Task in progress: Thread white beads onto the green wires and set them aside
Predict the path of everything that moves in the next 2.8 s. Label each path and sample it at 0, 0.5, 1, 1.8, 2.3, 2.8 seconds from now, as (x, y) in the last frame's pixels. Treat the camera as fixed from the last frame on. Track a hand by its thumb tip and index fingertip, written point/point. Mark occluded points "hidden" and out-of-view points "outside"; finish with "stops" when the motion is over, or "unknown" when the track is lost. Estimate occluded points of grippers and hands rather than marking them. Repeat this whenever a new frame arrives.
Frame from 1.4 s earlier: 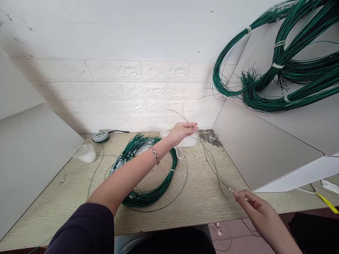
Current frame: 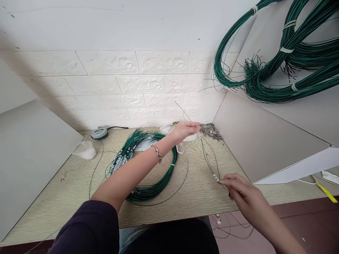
green wire strand with white beads: (215, 177) (211, 174) (214, 177) (227, 150) (206, 152) (212, 147)
left hand: (200, 130)/(200, 125) (199, 133)/(200, 129) (201, 137)/(202, 133) (217, 124)/(223, 114) (208, 127)/(216, 125) (204, 138)/(204, 139)
right hand: (229, 186)/(218, 185) (220, 188)/(211, 180) (228, 193)/(215, 187) (244, 166)/(237, 162) (236, 171)/(228, 169) (239, 168)/(236, 166)

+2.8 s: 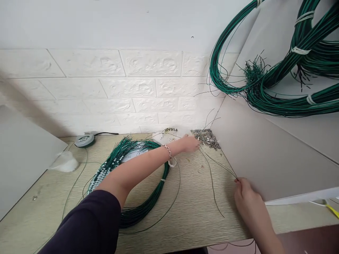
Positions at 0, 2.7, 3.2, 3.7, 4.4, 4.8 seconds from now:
green wire strand with white beads: (209, 157) (200, 166) stops

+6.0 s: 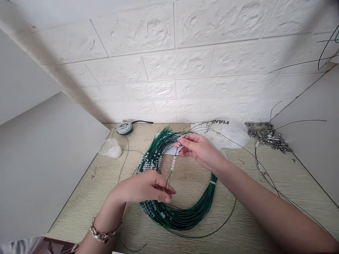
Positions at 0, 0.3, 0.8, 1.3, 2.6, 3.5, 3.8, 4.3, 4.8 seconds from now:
green wire strand with white beads: (173, 164) (182, 161) (213, 137) (213, 141) (186, 146) (182, 142) (183, 141) (184, 141) (184, 144)
left hand: (170, 199)/(173, 202) (178, 219)/(184, 218) (212, 200)/(208, 209) (205, 163)/(205, 173) (183, 152)/(187, 159) (179, 152)/(179, 163) (179, 152)/(180, 162) stops
right hand: (180, 140)/(178, 143) (190, 132)/(188, 134) (230, 105)/(227, 109) (233, 105)/(228, 109) (194, 138)/(189, 132) (181, 152)/(180, 156) (180, 149)/(181, 157) (181, 145)/(181, 151) (193, 131)/(188, 134)

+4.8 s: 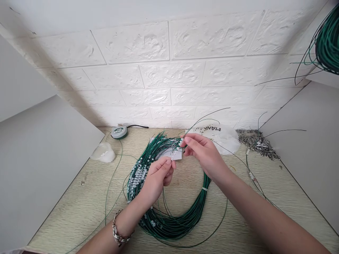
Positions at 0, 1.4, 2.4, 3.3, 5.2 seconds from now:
green wire strand with white beads: (176, 151) (185, 155) (176, 152) (167, 126) hidden
left hand: (173, 160)/(174, 170) (178, 161)/(173, 174) (174, 159)/(173, 170) (169, 151)/(162, 162) unknown
right hand: (184, 138)/(181, 141) (247, 104)/(247, 102) (195, 140)/(189, 146) (196, 243)/(184, 215) (225, 186)/(209, 177)

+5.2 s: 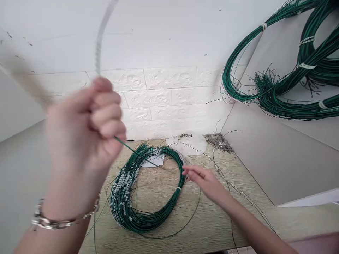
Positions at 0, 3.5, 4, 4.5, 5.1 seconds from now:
green wire strand with white beads: (217, 168) (217, 168) (217, 168) (227, 170) (225, 167)
green wire strand with white beads: hidden (221, 157) (219, 154) (228, 156) (226, 152)
right hand: (189, 172)/(181, 170) (212, 143)/(213, 146) (214, 141)/(214, 145) (223, 140)/(223, 143) (222, 136)/(220, 140)

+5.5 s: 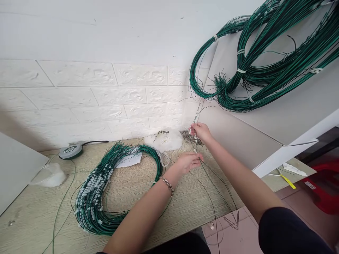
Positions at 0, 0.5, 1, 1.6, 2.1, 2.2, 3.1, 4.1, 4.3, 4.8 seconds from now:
green wire strand with white beads: (195, 151) (191, 147) (192, 146) (190, 152) (198, 145) (194, 145) (205, 148) (197, 146) stops
green wire strand with white beads: (196, 141) (192, 142) (193, 143) (191, 150) (197, 144) (194, 143) (204, 146) (196, 144) stops
left hand: (201, 155)/(203, 157) (193, 151)/(195, 153) (196, 153)/(198, 156) (196, 158)/(199, 162) unknown
right hand: (192, 125)/(191, 128) (192, 126)/(192, 129) (190, 125)/(189, 125) (182, 124)/(181, 126) (169, 108)/(165, 109) (176, 107)/(172, 110) (216, 158)/(209, 159) (142, 181)/(144, 175) (158, 173)/(159, 165) (149, 168)/(148, 169)

